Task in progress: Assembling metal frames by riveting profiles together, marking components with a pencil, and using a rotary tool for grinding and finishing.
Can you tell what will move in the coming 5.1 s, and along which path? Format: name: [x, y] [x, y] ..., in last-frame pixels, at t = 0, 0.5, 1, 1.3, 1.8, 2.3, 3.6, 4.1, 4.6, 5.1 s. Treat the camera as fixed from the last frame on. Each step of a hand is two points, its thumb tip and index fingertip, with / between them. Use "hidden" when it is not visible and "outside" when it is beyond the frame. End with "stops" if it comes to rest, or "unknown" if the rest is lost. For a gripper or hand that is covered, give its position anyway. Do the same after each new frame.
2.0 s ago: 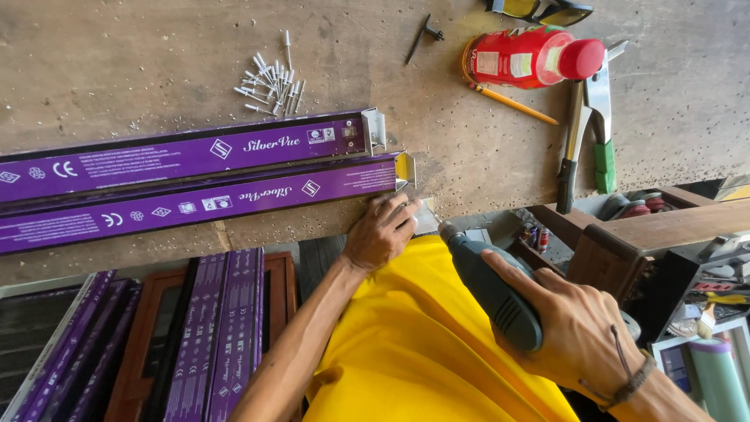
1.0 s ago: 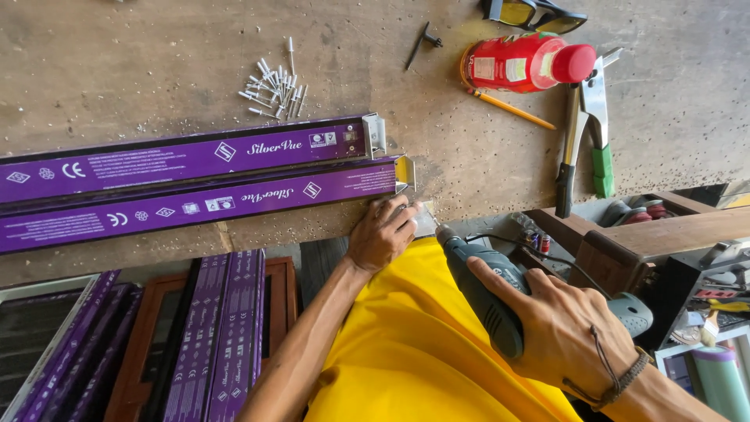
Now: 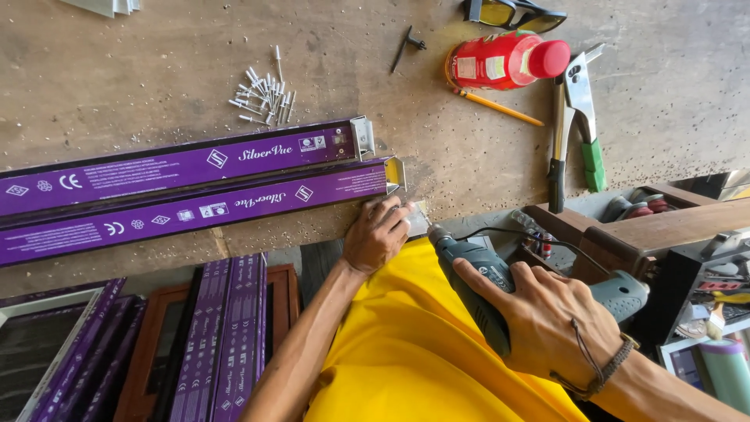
teal electric drill: [485, 281] [509, 301] [491, 298] [484, 298] [470, 299] [468, 300] [452, 290] [431, 287] stops
right hand: [488, 329]/[456, 258] [517, 351]/[494, 264] [497, 335]/[485, 263] [492, 331]/[483, 262] [487, 331]/[477, 264] [484, 332]/[476, 264] [471, 336]/[455, 257] [447, 329]/[431, 260] [447, 332]/[429, 251] [458, 328]/[430, 259]

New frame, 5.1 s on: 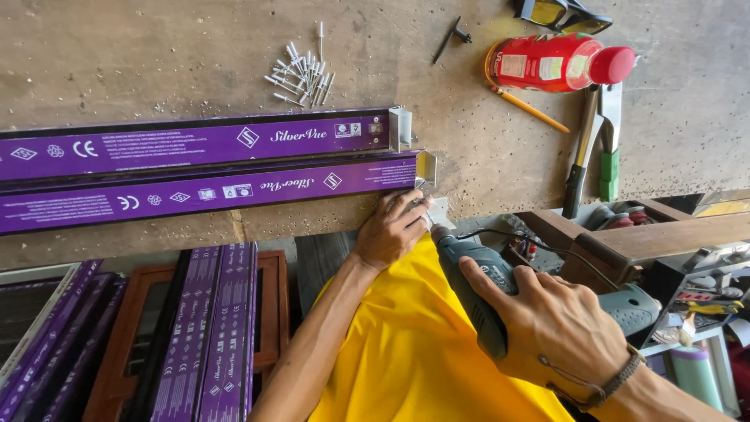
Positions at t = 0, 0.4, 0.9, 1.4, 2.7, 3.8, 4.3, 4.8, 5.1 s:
teal electric drill: [483, 284] [489, 287] [592, 322] [745, 183] outside stops
purple-wrapped aluminium profile: [217, 193] [217, 193] [217, 193] [217, 193] [92, 216] [98, 231] [106, 232] stops
small aluminium angle bracket: [437, 213] [439, 214] [439, 211] [416, 234] [449, 196] [427, 188] [430, 194] [427, 189] [426, 190]
left hand: [426, 220]/[427, 219] [426, 220]/[428, 216] [429, 222]/[426, 221] [413, 253]/[411, 250] [364, 192]/[375, 162] [380, 195]/[422, 173] [386, 182]/[416, 179] [382, 188]/[412, 177] [384, 189]/[412, 179]
right hand: [489, 327]/[464, 257] [491, 345]/[465, 260] [562, 374]/[562, 265] [677, 192]/[749, 174] [434, 218]/[459, 193] [421, 205]/[420, 206] [415, 212]/[417, 216] [416, 207]/[416, 213] [414, 209]/[415, 209]

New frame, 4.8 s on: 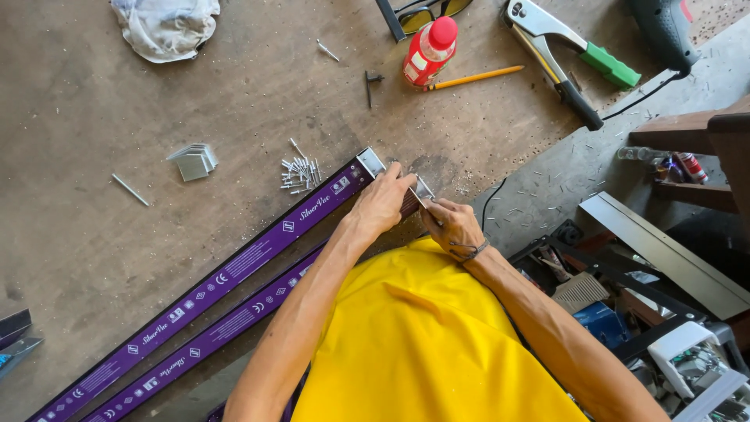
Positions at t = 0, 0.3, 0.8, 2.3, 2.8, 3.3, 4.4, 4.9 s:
hand rivet gun with green and black grips: [555, 49] [555, 49] [555, 49] [555, 49] [555, 49] [550, 41] [468, 239] [466, 240]
purple-wrapped aluminium profile: [238, 320] [237, 321] [220, 331] [229, 327] [229, 329] [235, 321] [224, 330] [225, 328]
right hand: [419, 209]/[423, 213] [419, 211]/[420, 211] [431, 205]/[431, 207] [415, 216]/[421, 214] [417, 216]/[416, 214] [538, 79]/[562, 54] [489, 279]/[486, 278] [490, 278]/[485, 274]

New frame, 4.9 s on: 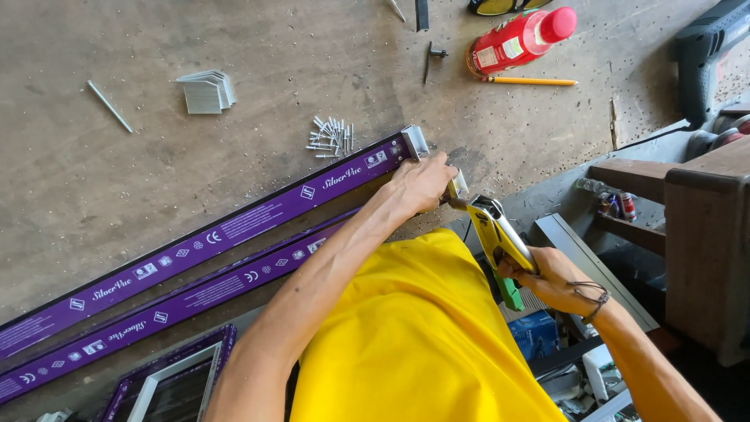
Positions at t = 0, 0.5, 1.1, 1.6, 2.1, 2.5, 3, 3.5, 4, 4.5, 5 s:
hand rivet gun with green and black grips: [502, 240] [499, 237] [484, 239] [489, 239] [473, 230] [475, 233] [476, 229] [478, 233] [480, 231] [474, 231] [478, 223]
right hand: [518, 282]/[511, 277] [518, 278]/[513, 275] [511, 289]/[499, 262] [509, 285]/[494, 270] [469, 256]/[483, 242] [487, 272]/[485, 244] [469, 254]/[479, 239] [499, 277]/[488, 243] [471, 255]/[481, 238] [480, 270]/[486, 250] [470, 253]/[482, 238]

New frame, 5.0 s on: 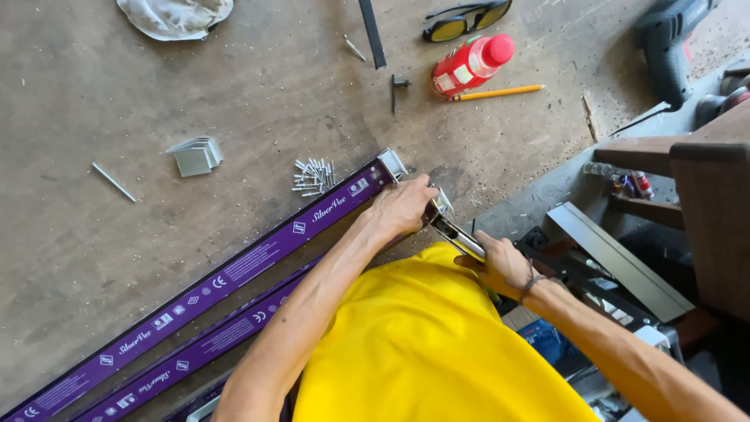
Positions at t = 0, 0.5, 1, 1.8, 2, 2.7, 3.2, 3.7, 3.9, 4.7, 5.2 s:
hand rivet gun with green and black grips: [463, 240] [548, 266] [616, 236] [472, 200] [469, 196] [435, 180] [506, 210] [467, 244] [465, 242] [459, 234] [463, 236]
blind rivet: hidden hidden hidden [417, 191] [414, 186] [347, 137] [442, 161] hidden hidden hidden hidden
left hand: [412, 217]/[434, 205] [292, 194]/[294, 188] [301, 186]/[298, 187] [409, 188]/[394, 173] [406, 184]/[392, 170] [427, 194]/[333, 132] [447, 221]/[428, 156] [406, 210]/[434, 194] [400, 213]/[430, 195] [408, 210]/[425, 201] [413, 209]/[425, 201]
right hand: [465, 268]/[475, 251] [556, 288]/[563, 267] [606, 268]/[564, 233] [487, 212]/[448, 226] [481, 209]/[445, 224] [440, 219]/[455, 225] [502, 242]/[499, 244] [470, 273]/[472, 259] [465, 270]/[472, 261] [463, 257]/[471, 243] [496, 280]/[480, 253]

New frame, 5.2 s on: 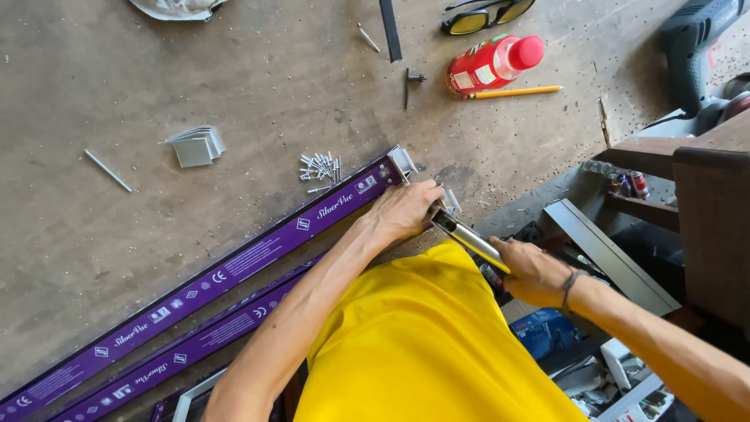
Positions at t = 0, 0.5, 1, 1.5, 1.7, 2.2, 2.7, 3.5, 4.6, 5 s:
hand rivet gun with green and black grips: [471, 240] [462, 236] [471, 239] [463, 237] [461, 234] [464, 238] [464, 232] [623, 141] [616, 85] [616, 85]
purple-wrapped aluminium profile: [223, 334] [223, 331] [222, 332] [220, 332] [224, 330] [222, 334] [225, 336] [240, 319] [227, 311] [239, 304]
small aluminium angle bracket: [451, 200] [451, 201] [450, 201] [450, 200] [451, 200] [451, 202] [451, 201] [449, 202] [438, 192] [434, 192]
left hand: [422, 212]/[436, 204] [415, 209]/[437, 203] [415, 212]/[436, 204] [423, 211]/[437, 204] [418, 209]/[436, 205] [425, 219]/[435, 206] [416, 218]/[435, 206] [348, 274]/[339, 244] [335, 272]/[307, 213] [338, 272]/[311, 211]
right hand: [502, 286]/[487, 258] [468, 260]/[476, 241] [495, 280]/[481, 252] [468, 264]/[477, 240] [464, 258]/[476, 239] [496, 281]/[483, 251] [465, 265]/[472, 240] [628, 174]/[628, 166] [477, 196]/[467, 183] [480, 205]/[470, 187]

